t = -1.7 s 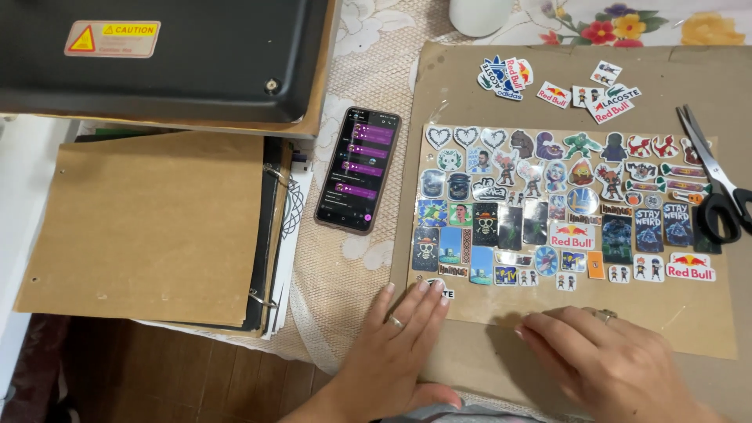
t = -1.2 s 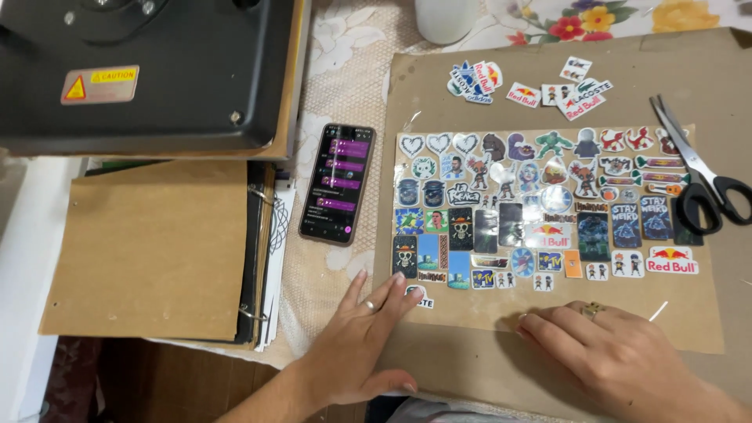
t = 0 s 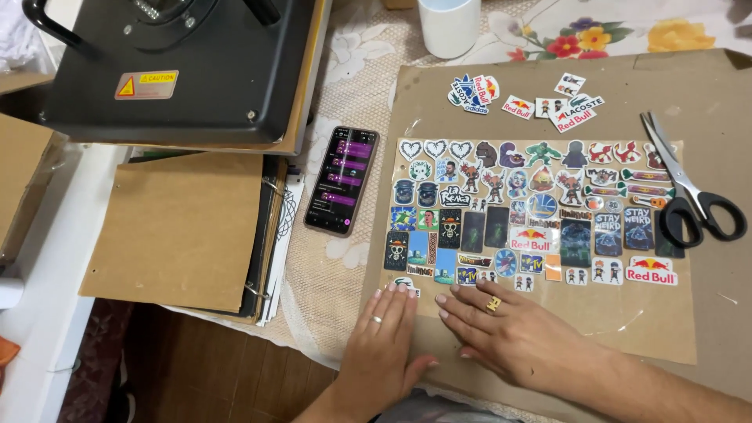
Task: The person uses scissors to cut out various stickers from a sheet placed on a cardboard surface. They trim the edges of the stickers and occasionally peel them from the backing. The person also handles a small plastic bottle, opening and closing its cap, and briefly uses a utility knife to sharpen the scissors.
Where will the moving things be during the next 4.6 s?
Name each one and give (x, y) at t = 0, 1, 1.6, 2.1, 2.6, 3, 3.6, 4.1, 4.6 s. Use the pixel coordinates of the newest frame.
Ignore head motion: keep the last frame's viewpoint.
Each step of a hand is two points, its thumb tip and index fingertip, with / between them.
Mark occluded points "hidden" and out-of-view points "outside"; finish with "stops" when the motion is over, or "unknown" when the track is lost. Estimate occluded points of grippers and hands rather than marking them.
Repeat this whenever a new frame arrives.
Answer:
black-handled scissors: (683, 182) (683, 182) (683, 183) outside outside outside (685, 203) (686, 211) (677, 209)
small white sticker with two cartoon figures: (570, 85) (570, 85) (566, 88) (586, 89) (687, 185) (714, 163) (682, 170) (685, 170) (668, 161)
left hand: (442, 359)/(416, 297) (496, 93)/(500, 78) (556, 101)/(565, 85) (588, 88)/(598, 81) (700, 183)/(685, 190) (711, 176)/(701, 170) (670, 163)/(679, 176) (677, 159)/(684, 177) (662, 154)/(665, 163)
right hand: (460, 354)/(444, 315) (702, 199)/(704, 179) (687, 225)/(693, 187) (702, 202)/(745, 177) (674, 203)/(739, 191) (722, 183)/outside (604, 233)/(629, 232) (606, 226)/(635, 227) (606, 230)/(636, 235)

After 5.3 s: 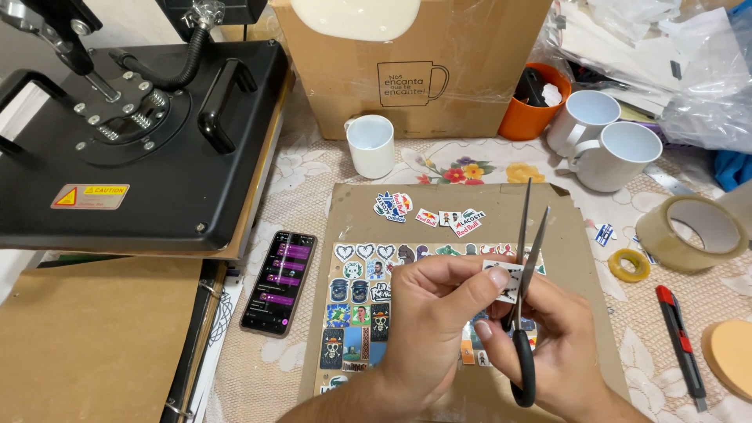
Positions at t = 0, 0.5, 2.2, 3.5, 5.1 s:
black-handled scissors: (518, 305) (517, 304) (560, 307) (520, 305) (535, 329)
small white sticker with two cartoon figures: (503, 281) (500, 280) (496, 267) (496, 279) (492, 297)
left hand: (503, 274)/(507, 281) (501, 272)/(508, 272) (501, 269)/(515, 267) (512, 286)/(514, 298) (509, 318)/(493, 318)
right hand: (479, 323)/(490, 314) (481, 323)/(497, 325) (513, 343)/(536, 305) (487, 320)/(488, 311) (532, 368)/(556, 379)

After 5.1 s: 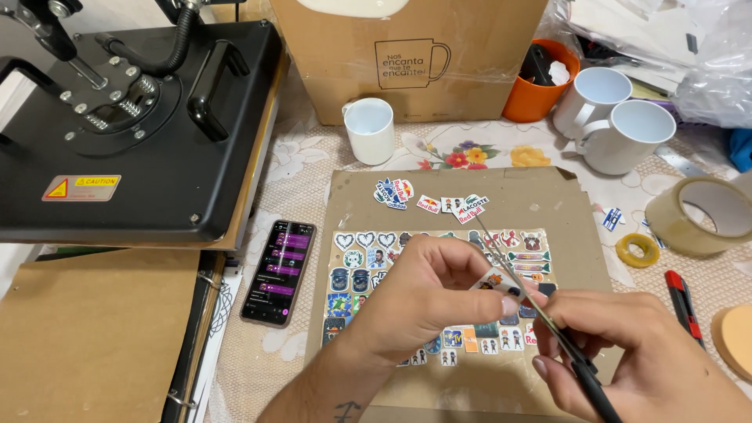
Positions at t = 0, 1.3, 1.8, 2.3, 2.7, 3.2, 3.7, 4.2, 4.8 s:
black-handled scissors: (543, 317) hidden hidden hidden (585, 257) (557, 253) (483, 278) stops
small white sticker with two cartoon figures: (499, 286) hidden hidden (564, 325) (508, 275) (478, 254) (460, 254) (464, 255) (468, 254)
left hand: (518, 307)/(501, 307) (310, 348)/(291, 312) (302, 342)/(288, 311) (367, 323)/(352, 280) (487, 337)/(497, 253) (485, 265)/(483, 253) (459, 244)/(470, 251) (462, 244)/(473, 247) (465, 247)/(477, 241)

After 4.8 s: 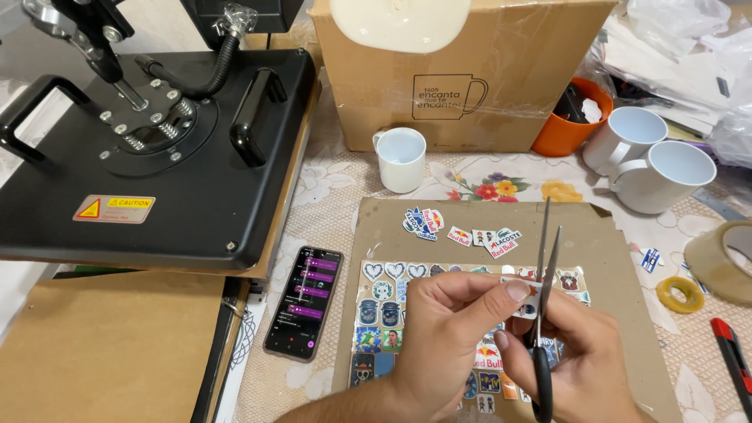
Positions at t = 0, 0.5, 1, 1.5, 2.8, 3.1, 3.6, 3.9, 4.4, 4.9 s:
black-handled scissors: (538, 320) (548, 318) (624, 309) (616, 312) (542, 317) (536, 317) (533, 316) (532, 317) (628, 320) hidden
small white sticker with two cartoon figures: (524, 296) (518, 289) (543, 314) (530, 307) (519, 305) (509, 296) (497, 283) (495, 279) (543, 326) (623, 317)
left hand: (522, 290)/(532, 283) (525, 292)/(525, 284) (550, 323)/(536, 325) (536, 303)/(539, 303) (520, 296)/(518, 295) (514, 293)/(514, 287) (515, 291)/(507, 279) (516, 286)/(511, 279) (546, 351)/(543, 309) (328, 391)/(306, 357)
right hand: (498, 337)/(515, 339) (526, 355)/(546, 362) (552, 340)/(581, 339) (539, 333)/(574, 336) (508, 348)/(523, 357) (514, 355)/(527, 362) (515, 359)/(525, 366) (512, 358)/(521, 365) (556, 351)/(584, 350) (615, 324)/(611, 329)

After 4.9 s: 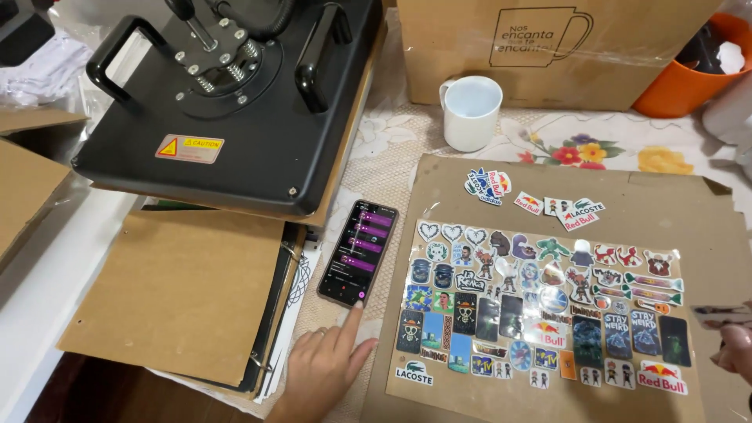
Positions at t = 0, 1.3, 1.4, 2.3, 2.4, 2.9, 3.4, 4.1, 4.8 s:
black-handled scissors: hidden (686, 374) (704, 384) outside outside outside outside outside outside
small white sticker with two cartoon figures: (719, 315) (613, 369) (620, 376) (750, 411) stops
left hand: (378, 343)/(360, 309) (637, 393)/(625, 383) (639, 384)/(631, 380) outside outside outside outside outside outside/(680, 418)
right hand: (710, 322)/(702, 326) (628, 388)/(651, 392) (645, 397)/(667, 404) outside outside outside outside outside outside

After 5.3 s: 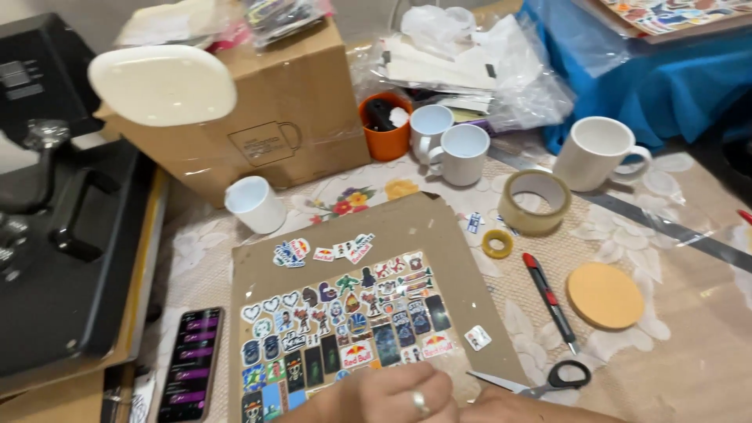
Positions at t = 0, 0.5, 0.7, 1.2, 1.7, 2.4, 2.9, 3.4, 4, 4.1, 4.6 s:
small clear plastic bottle: (615, 261) (496, 357) (449, 395) (396, 327) (373, 374) (392, 288) (445, 280) (480, 289) (557, 240) (546, 241) (478, 284)
green bottle cap: (648, 225) (499, 348) (431, 405) (370, 320) (336, 369) (348, 287) (418, 268) (454, 273) (444, 245) (442, 247) (451, 241)
left hand: (451, 409)/(441, 403) (427, 384)/(403, 399) (426, 372)/(398, 389) (364, 313)/(351, 318) (357, 367)/(334, 360) (355, 267)/(340, 295) (414, 280)/(422, 249) (444, 279)/(463, 267) (443, 253)/(449, 232) (457, 274)/(454, 226) (467, 303)/(468, 260)
right hand: (464, 379)/(440, 359) (456, 404)/(430, 377) (457, 398)/(435, 367) (391, 328)/(399, 291) (362, 377)/(368, 371) (372, 286)/(382, 262) (417, 308)/(425, 255) (451, 316)/(461, 266) (529, 247)/(567, 220) (521, 254)/(555, 214) (484, 325)/(510, 263)

